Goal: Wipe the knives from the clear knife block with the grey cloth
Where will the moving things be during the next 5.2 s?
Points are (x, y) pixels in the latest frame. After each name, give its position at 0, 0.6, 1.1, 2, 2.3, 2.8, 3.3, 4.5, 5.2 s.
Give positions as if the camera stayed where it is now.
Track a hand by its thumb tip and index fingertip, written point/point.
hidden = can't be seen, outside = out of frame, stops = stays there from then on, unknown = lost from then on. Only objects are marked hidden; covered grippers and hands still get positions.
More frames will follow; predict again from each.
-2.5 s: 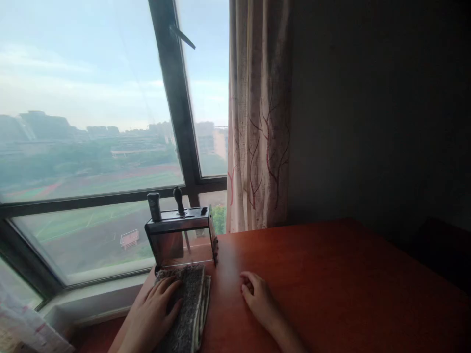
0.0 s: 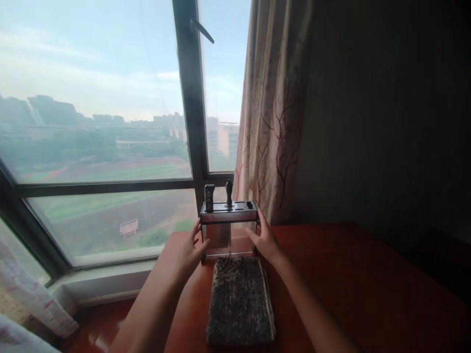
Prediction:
grey cloth: (240, 299) (240, 299) (240, 299) (245, 300) (241, 294) (236, 288) (239, 289) (244, 290) (263, 265)
clear knife block: (229, 230) (242, 226) stops
black-handled cleaver: (216, 225) (226, 224) stops
left hand: (209, 239)/(202, 219) (217, 249)/(204, 233) (221, 275)/(216, 263) (234, 282)/(232, 264) (225, 280)/(226, 259) (216, 273)/(217, 256) (220, 273)/(220, 256) (229, 271)/(228, 255) (227, 198)/(225, 193)
right hand: (248, 229)/(256, 208) (266, 242)/(276, 226) (268, 267)/(268, 258) (258, 270)/(260, 253) (259, 270)/(258, 252) (272, 261)/(250, 265) (274, 260)/(253, 265) (258, 276)/(249, 271) (276, 258)/(269, 255)

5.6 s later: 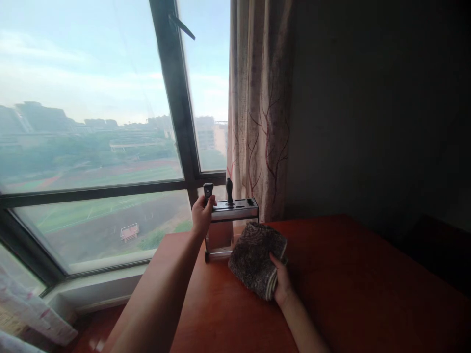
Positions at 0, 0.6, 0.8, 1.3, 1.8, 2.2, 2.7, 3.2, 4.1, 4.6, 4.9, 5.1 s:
grey cloth: (256, 260) (256, 259) (254, 260) (252, 261) (250, 262) (249, 263) (243, 275) (244, 285) (256, 278) (253, 280) (252, 291) (253, 288)
black-handled cleaver: (216, 224) (220, 220) (220, 220) (220, 218) (215, 192) (209, 180) (226, 219) (236, 250) (247, 258) (251, 257) (259, 269) (256, 267)
left hand: (215, 197)/(215, 203) (220, 195)/(218, 197) (221, 192)/(217, 188) (218, 174)/(218, 185) (196, 145)/(200, 157) (171, 131)/(178, 140) (167, 191)/(170, 195) (183, 241)/(188, 246) (211, 261)/(218, 262) (216, 265)/(222, 265) (222, 267)/(227, 271) (220, 266)/(225, 268)
right hand: (268, 253)/(263, 250) (269, 253)/(262, 251) (267, 254)/(261, 251) (264, 255)/(259, 251) (264, 256)/(257, 252) (263, 257)/(258, 254) (263, 258)/(249, 256) (258, 261)/(246, 259) (265, 274)/(256, 262) (267, 264)/(259, 258) (268, 267)/(260, 265) (270, 263)/(261, 259)

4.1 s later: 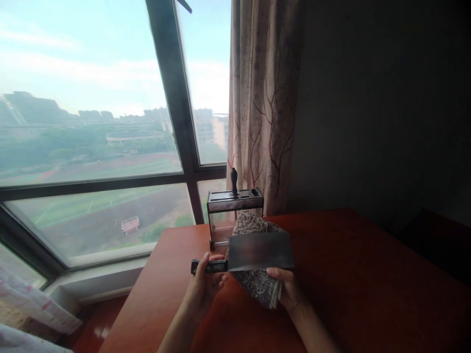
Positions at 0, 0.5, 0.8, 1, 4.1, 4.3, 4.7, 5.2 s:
grey cloth: (259, 273) (256, 274) (254, 285) (255, 282) hidden hidden (273, 258) (272, 264)
black-handled cleaver: (249, 253) (253, 252) (262, 264) (258, 262) (245, 270) (239, 259) (231, 250) (236, 251)
left hand: (212, 256)/(219, 257) (217, 260)/(224, 260) (223, 262)/(229, 266) (222, 261)/(227, 263) (211, 257)/(214, 252) (203, 256)/(207, 246) (199, 257)/(202, 247) (203, 257)/(207, 251)
right hand: (269, 269)/(259, 257) (271, 258)/(262, 252) (271, 261)/(262, 259) (273, 257)/(263, 253) unknown

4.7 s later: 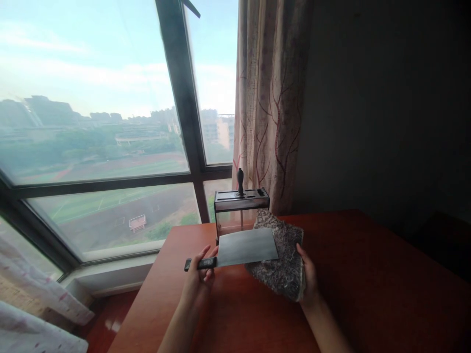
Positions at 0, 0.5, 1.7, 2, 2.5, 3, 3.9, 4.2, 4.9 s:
grey cloth: (280, 258) (279, 263) (289, 253) (303, 240) (256, 255) (274, 241) (246, 260) (253, 254) (299, 245)
black-handled cleaver: (238, 249) (242, 250) (245, 250) (242, 243) (250, 254) (252, 251) (256, 256) (257, 252) (252, 244)
left hand: (206, 254)/(209, 245) (211, 254)/(214, 249) (209, 254)/(216, 251) (210, 253)/(218, 249) (226, 259)/(233, 255) (226, 259)/(233, 255) (227, 261)/(234, 253) (228, 261)/(234, 252) (217, 254)/(225, 249)
right hand: (294, 246)/(278, 240) (291, 247)/(273, 243) (300, 242)/(286, 236) (307, 245)/(311, 237) (258, 278)/(249, 250) (273, 261)/(270, 237) (251, 288)/(242, 257) (256, 281)/(247, 252) (303, 244)/(303, 238)

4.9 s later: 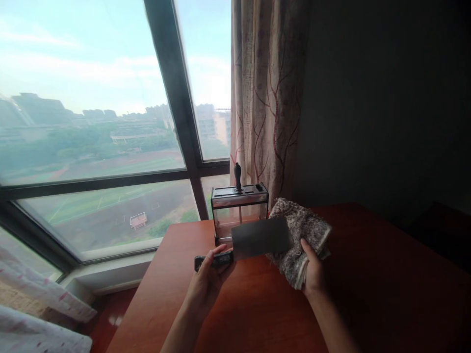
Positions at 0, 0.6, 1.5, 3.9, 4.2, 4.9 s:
grey cloth: (298, 240) (294, 242) (288, 250) hidden (266, 270) (305, 236)
black-handled cleaver: (250, 240) (244, 243) (257, 251) (259, 255) (261, 249) (241, 243)
left hand: (215, 252)/(223, 246) (208, 251)/(215, 248) (215, 253)/(222, 252) (215, 253)/(220, 239) (212, 252)/(223, 242) (203, 250)/(211, 250)
right hand: (302, 239)/(303, 232) (298, 240)/(296, 232) (305, 241)/(289, 234) unknown

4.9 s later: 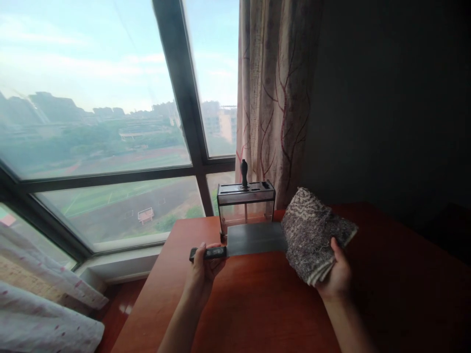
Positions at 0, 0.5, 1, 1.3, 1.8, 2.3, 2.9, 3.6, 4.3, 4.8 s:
grey cloth: (313, 235) (258, 251) (275, 238) (276, 235) (263, 240) (265, 245) (259, 255) (259, 261) (251, 264) (246, 266)
black-handled cleaver: (247, 240) (253, 251) (250, 246) (257, 250) (257, 254) (253, 255) (249, 262) (238, 261) (231, 262) (236, 265)
left hand: (209, 245)/(217, 246) (227, 250)/(232, 250) (222, 248)/(229, 248) (225, 249)/(232, 251) (226, 250)/(233, 252) (224, 253)/(230, 253) (216, 249)/(220, 243) (191, 248)/(189, 262) (182, 250)/(180, 262) (189, 250)/(187, 264)
right hand: (330, 241)/(320, 230) (259, 277)/(252, 246) (277, 260)/(270, 234) (280, 250)/(275, 230) (269, 254)/(257, 233) (261, 256)/(259, 220) (246, 258)/(259, 239) (256, 264)/(253, 243) (242, 270)/(250, 247) (237, 272)/(244, 255)

